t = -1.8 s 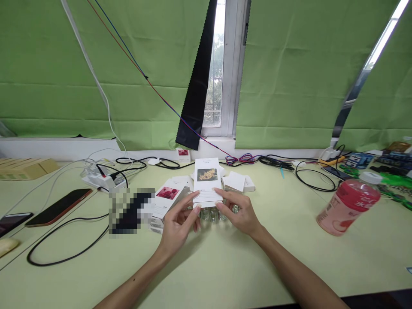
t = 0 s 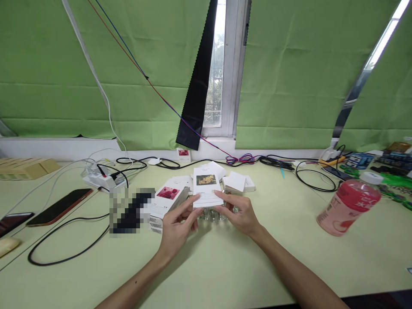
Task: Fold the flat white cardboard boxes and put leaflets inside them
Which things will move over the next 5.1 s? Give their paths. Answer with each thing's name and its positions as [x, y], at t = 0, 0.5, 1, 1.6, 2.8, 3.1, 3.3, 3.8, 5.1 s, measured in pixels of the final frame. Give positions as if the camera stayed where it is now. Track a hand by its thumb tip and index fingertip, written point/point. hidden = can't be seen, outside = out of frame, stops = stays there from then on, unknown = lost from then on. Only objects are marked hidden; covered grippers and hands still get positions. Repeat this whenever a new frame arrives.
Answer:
white cardboard box with yellow picture: [207, 186] [207, 187] [207, 188] [207, 188] [218, 209] [213, 220] [214, 221] [216, 224] [219, 222]
left hand: [200, 209]/[200, 196] [200, 209]/[200, 197] [200, 209]/[201, 198] [193, 203]/[190, 190] [213, 220]/[206, 199] [211, 219]/[205, 197] [210, 220]/[210, 204] [207, 224]/[214, 219] [207, 227]/[211, 217]
right hand: [217, 207]/[213, 192] [217, 206]/[213, 194] [218, 206]/[213, 194] [217, 207]/[211, 195] [226, 198]/[224, 187] [218, 208]/[214, 196] [219, 209]/[215, 199] [231, 205]/[221, 205] [234, 207]/[230, 199]

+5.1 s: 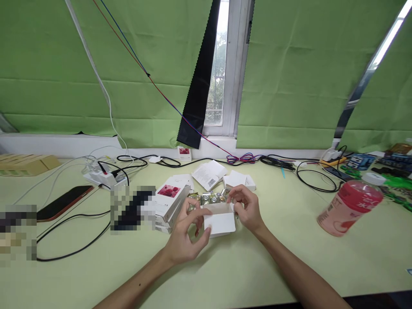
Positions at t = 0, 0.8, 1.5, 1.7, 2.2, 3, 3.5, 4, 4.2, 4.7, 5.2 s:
plain white folded card insert: [236, 179] [236, 179] [236, 179] [236, 181] [235, 181] [235, 182] [228, 173] [221, 173] [215, 178] [209, 183] [208, 183]
left hand: [208, 225]/[212, 216] [208, 227]/[213, 215] [204, 228]/[211, 215] [201, 225]/[208, 209] [194, 214]/[205, 206] [192, 213]/[204, 206] [194, 210]/[200, 197] [197, 208]/[201, 191] [200, 208]/[203, 190] [202, 208]/[202, 188] [201, 208]/[199, 188]
right hand: [235, 206]/[231, 198] [236, 200]/[231, 195] [246, 181]/[245, 180] [246, 182]/[247, 178] [244, 184]/[245, 178] [240, 184]/[246, 179] [236, 181]/[239, 174] [233, 185]/[235, 174] [230, 188]/[232, 176] [226, 192]/[226, 180] [225, 194]/[225, 181]

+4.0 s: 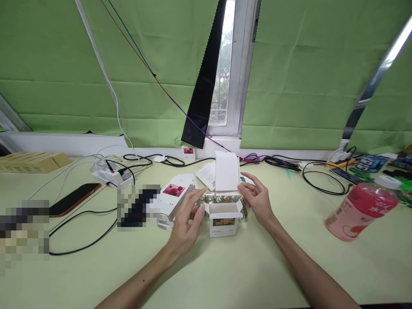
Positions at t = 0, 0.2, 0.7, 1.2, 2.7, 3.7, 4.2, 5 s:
plain white folded card insert: [227, 173] [222, 177] [215, 182] [215, 182] [218, 182] [218, 184] stops
left hand: [202, 208]/[206, 191] [205, 208]/[208, 190] [207, 208]/[207, 188] [206, 208]/[204, 188] [207, 209]/[209, 190] [210, 212]/[208, 189] [207, 209]/[206, 190] [205, 209]/[205, 191]
right hand: [238, 185]/[240, 174] [235, 188]/[236, 176] [232, 192]/[231, 180] [231, 194]/[230, 181] [232, 194]/[231, 175] stops

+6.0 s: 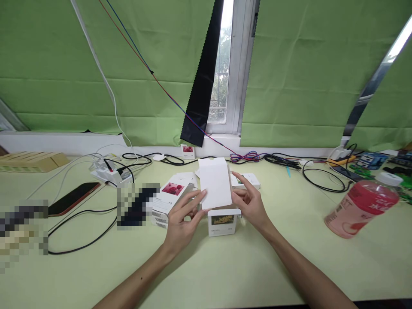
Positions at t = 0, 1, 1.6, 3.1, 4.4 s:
right hand: [231, 193]/[232, 173] [232, 190]/[231, 173] [231, 191]/[232, 172] [230, 190]/[226, 187] [230, 190]/[228, 188]

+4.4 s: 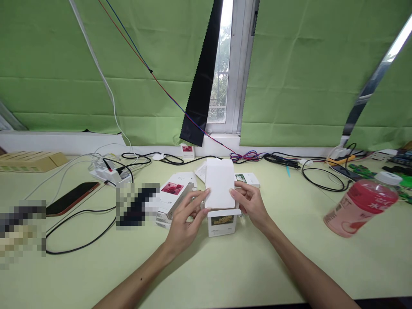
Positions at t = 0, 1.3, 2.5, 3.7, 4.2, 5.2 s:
left hand: [205, 208]/[210, 191] [205, 208]/[201, 190] [208, 212]/[210, 191] stops
right hand: [230, 190]/[228, 187] [233, 187]/[230, 185] [229, 190]/[225, 190] [232, 187]/[224, 190] [232, 186]/[225, 192] [232, 190]/[235, 171]

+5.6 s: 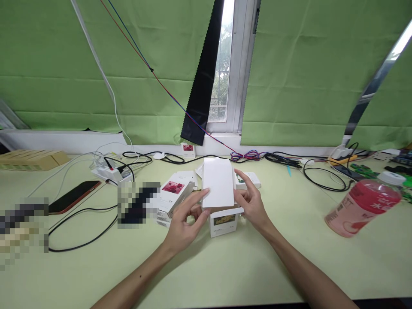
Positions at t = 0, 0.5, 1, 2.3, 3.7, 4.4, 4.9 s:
right hand: [232, 190]/[235, 170] [233, 187]/[233, 171] [234, 185]/[233, 171] [230, 189]/[227, 177] [230, 189]/[222, 179] [234, 185]/[223, 191] [232, 185]/[222, 182]

